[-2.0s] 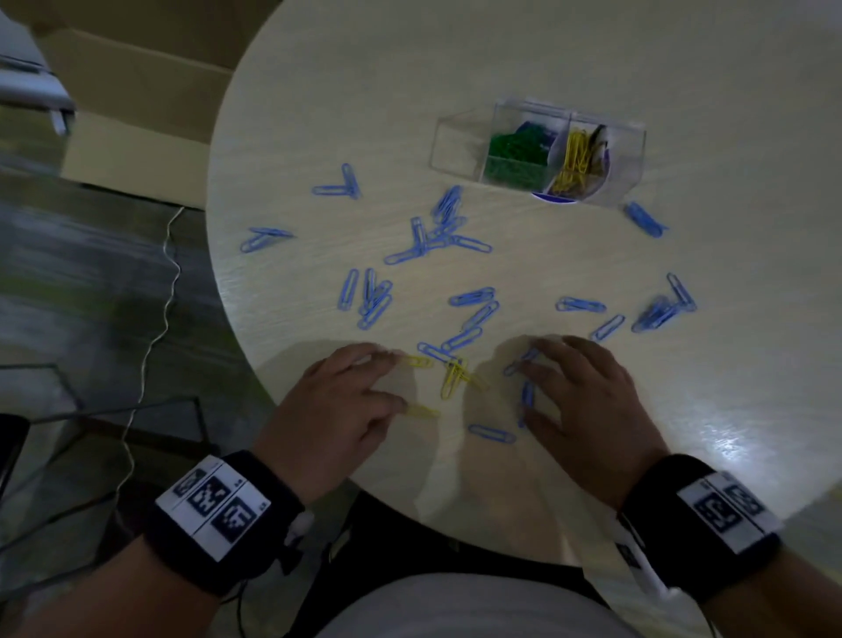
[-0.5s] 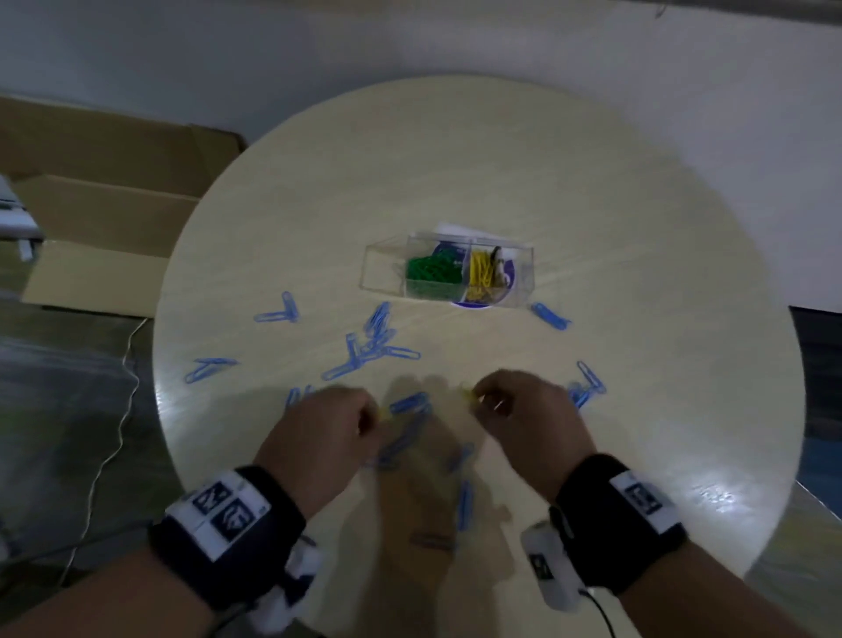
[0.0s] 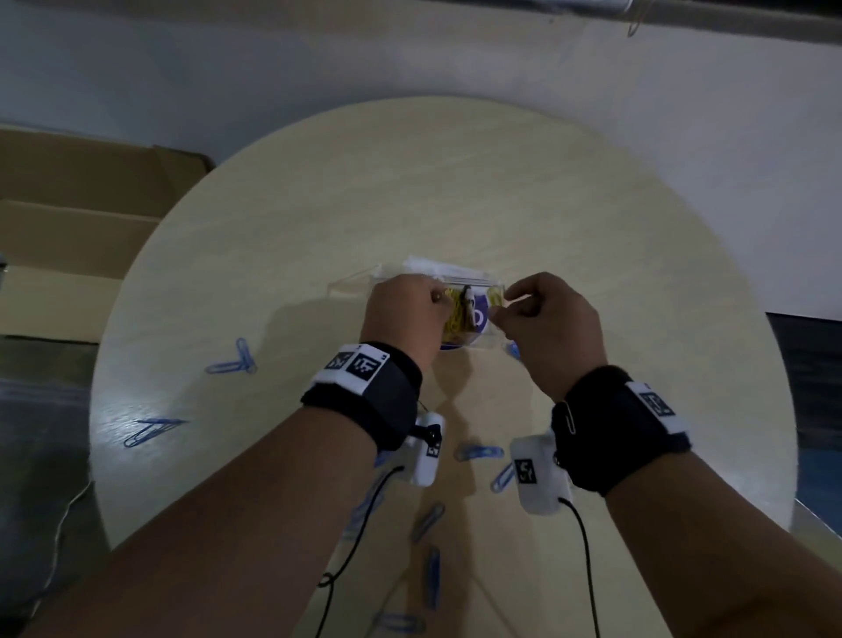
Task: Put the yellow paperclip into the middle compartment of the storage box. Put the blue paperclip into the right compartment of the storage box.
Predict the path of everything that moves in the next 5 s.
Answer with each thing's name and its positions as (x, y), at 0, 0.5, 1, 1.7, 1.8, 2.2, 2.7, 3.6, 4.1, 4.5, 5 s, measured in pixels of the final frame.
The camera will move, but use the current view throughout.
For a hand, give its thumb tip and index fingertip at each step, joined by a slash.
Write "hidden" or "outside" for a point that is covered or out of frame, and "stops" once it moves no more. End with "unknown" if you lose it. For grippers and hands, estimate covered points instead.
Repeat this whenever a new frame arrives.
bunch of blue paperclips: (554, 450) (554, 450) (554, 450) (554, 450) (544, 454) (505, 467) (543, 438) (443, 411) (448, 442) (465, 439) (464, 443)
bunch of blue paperclips: hidden hidden hidden hidden hidden hidden (244, 480) (374, 409) (369, 431) (366, 427) (352, 423)
left hand: (443, 297)/(444, 313) (185, 363)/(163, 351) (329, 422)/(325, 396) (324, 464)/(338, 454) (274, 410)/(292, 389) (267, 421)/(288, 395) (256, 504)/(245, 480) (387, 415)/(361, 407) (366, 444)/(369, 417) (380, 434)/(355, 411) (356, 446)/(331, 439)
right hand: (496, 308)/(505, 304) (559, 351)/(574, 340) (462, 419)/(454, 398) (408, 511)/(398, 511) (480, 461)/(464, 434) (498, 486)/(495, 444) (529, 460)/(542, 431) (440, 425)/(449, 405) (467, 455)/(459, 443) (464, 461)/(468, 439) (468, 456)/(466, 443)

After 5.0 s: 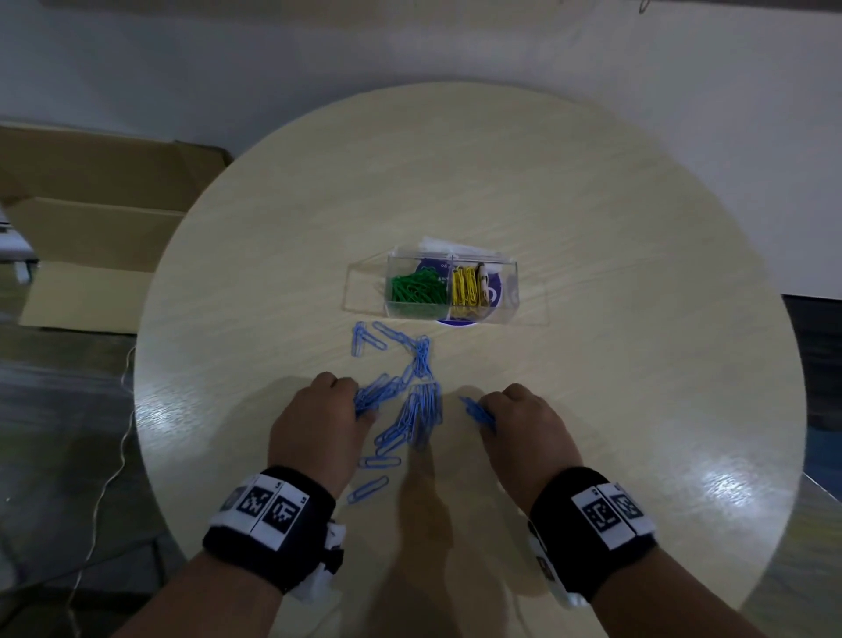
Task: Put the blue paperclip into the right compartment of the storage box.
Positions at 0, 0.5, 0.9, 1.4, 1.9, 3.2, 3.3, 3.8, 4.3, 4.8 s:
bunch of blue paperclips: (479, 413) (491, 404) (514, 283) (495, 291) stops
bunch of blue paperclips: (374, 393) (386, 394) (423, 320) (498, 258) (513, 264) hidden hidden hidden hidden hidden
bunch of blue paperclips: hidden hidden hidden hidden hidden (355, 436) (354, 451) (342, 452) (392, 445) (399, 454)
bunch of blue paperclips: (426, 406) (426, 406) (426, 406) hidden hidden (429, 401) (432, 401) (444, 410) (477, 400) (468, 432)
left hand: (378, 415)/(354, 408) (368, 411)/(357, 412) (421, 331)/(419, 344) (496, 264)/(489, 280) (468, 243)/(476, 253) (371, 492)/(358, 435) (359, 474)/(352, 454) (331, 468)/(326, 469) (372, 459)/(363, 467) (380, 475)/(374, 470)
right hand: (483, 423)/(482, 412) (496, 418)/(498, 415) (520, 293)/(525, 303) (562, 281)/(567, 284) (528, 277)/(531, 249) (412, 418)/(436, 396) (431, 410)/(440, 399) (441, 415)/(444, 411) (477, 410)/(475, 405) (490, 460)/(488, 449)

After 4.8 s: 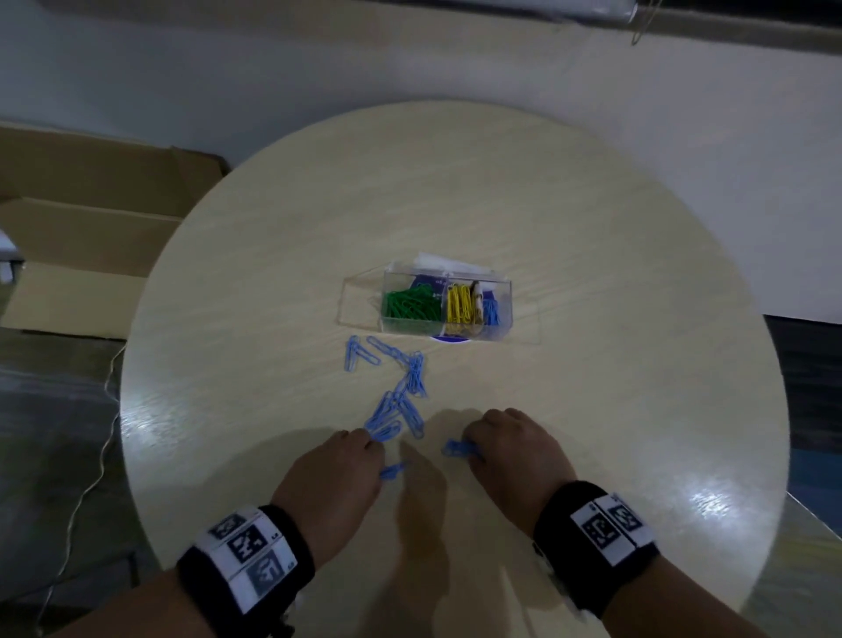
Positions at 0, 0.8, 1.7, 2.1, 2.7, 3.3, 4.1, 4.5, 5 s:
bunch of blue paperclips: (391, 471) (490, 289) hidden hidden hidden hidden hidden hidden hidden
bunch of blue paperclips: (460, 450) (556, 346) hidden hidden hidden hidden hidden hidden hidden
bunch of blue paperclips: (357, 353) (357, 353) (357, 353) (353, 370) (364, 422) (346, 440) (490, 293) hidden hidden
small bunch of blue paperclips: hidden hidden (492, 481) hidden hidden (429, 446) (547, 376) (540, 311) hidden
left hand: (371, 492)/(365, 488) (492, 295)/(480, 308) (355, 356)/(343, 349) (344, 367)/(345, 366) (358, 443)/(366, 419) (336, 453)/(327, 459) (486, 291)/(484, 301) (461, 266)/(465, 264) (355, 380)/(375, 350)
right hand: (481, 479)/(480, 468) (558, 361)/(556, 354) (499, 396)/(521, 396) (492, 462)/(486, 455) (404, 413)/(426, 402) (439, 457)/(441, 453) (548, 393)/(548, 394) (540, 320)/(540, 314) (492, 447)/(507, 427)

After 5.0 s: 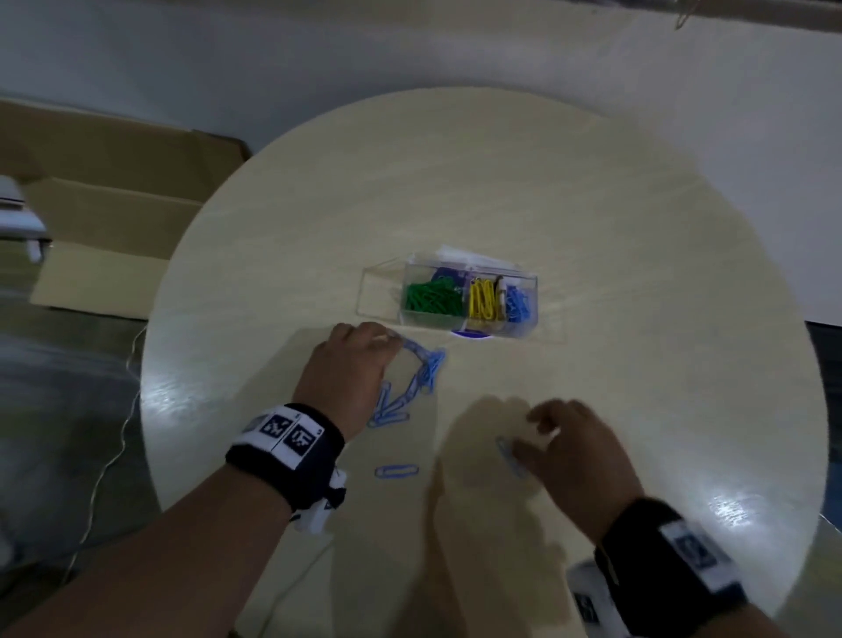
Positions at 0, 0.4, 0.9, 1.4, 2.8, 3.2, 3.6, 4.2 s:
bunch of blue paperclips: (430, 370) (430, 370) (434, 389) (485, 423) (515, 301) hidden hidden hidden
bunch of blue paperclips: (413, 347) (370, 369) (357, 389) (389, 391) (383, 398) (351, 409) (330, 430) (479, 327)
blue paperclip: (396, 471) (396, 471) (396, 471) (396, 471) (396, 471) (396, 471) (399, 476) (548, 382)
left hand: (373, 372)/(394, 342) (344, 384)/(344, 386) (358, 391)/(359, 393) (391, 362)/(388, 371) (371, 415)/(378, 397) (338, 417)/(343, 408) (310, 445)/(316, 425) (470, 334)/(468, 324)
right hand: (511, 448)/(528, 428) (501, 454)/(507, 462) (458, 404)/(456, 404) (493, 431)/(486, 423) (530, 317)/(527, 299) (427, 421)/(408, 403) (412, 490)/(415, 485) (554, 393)/(557, 396)

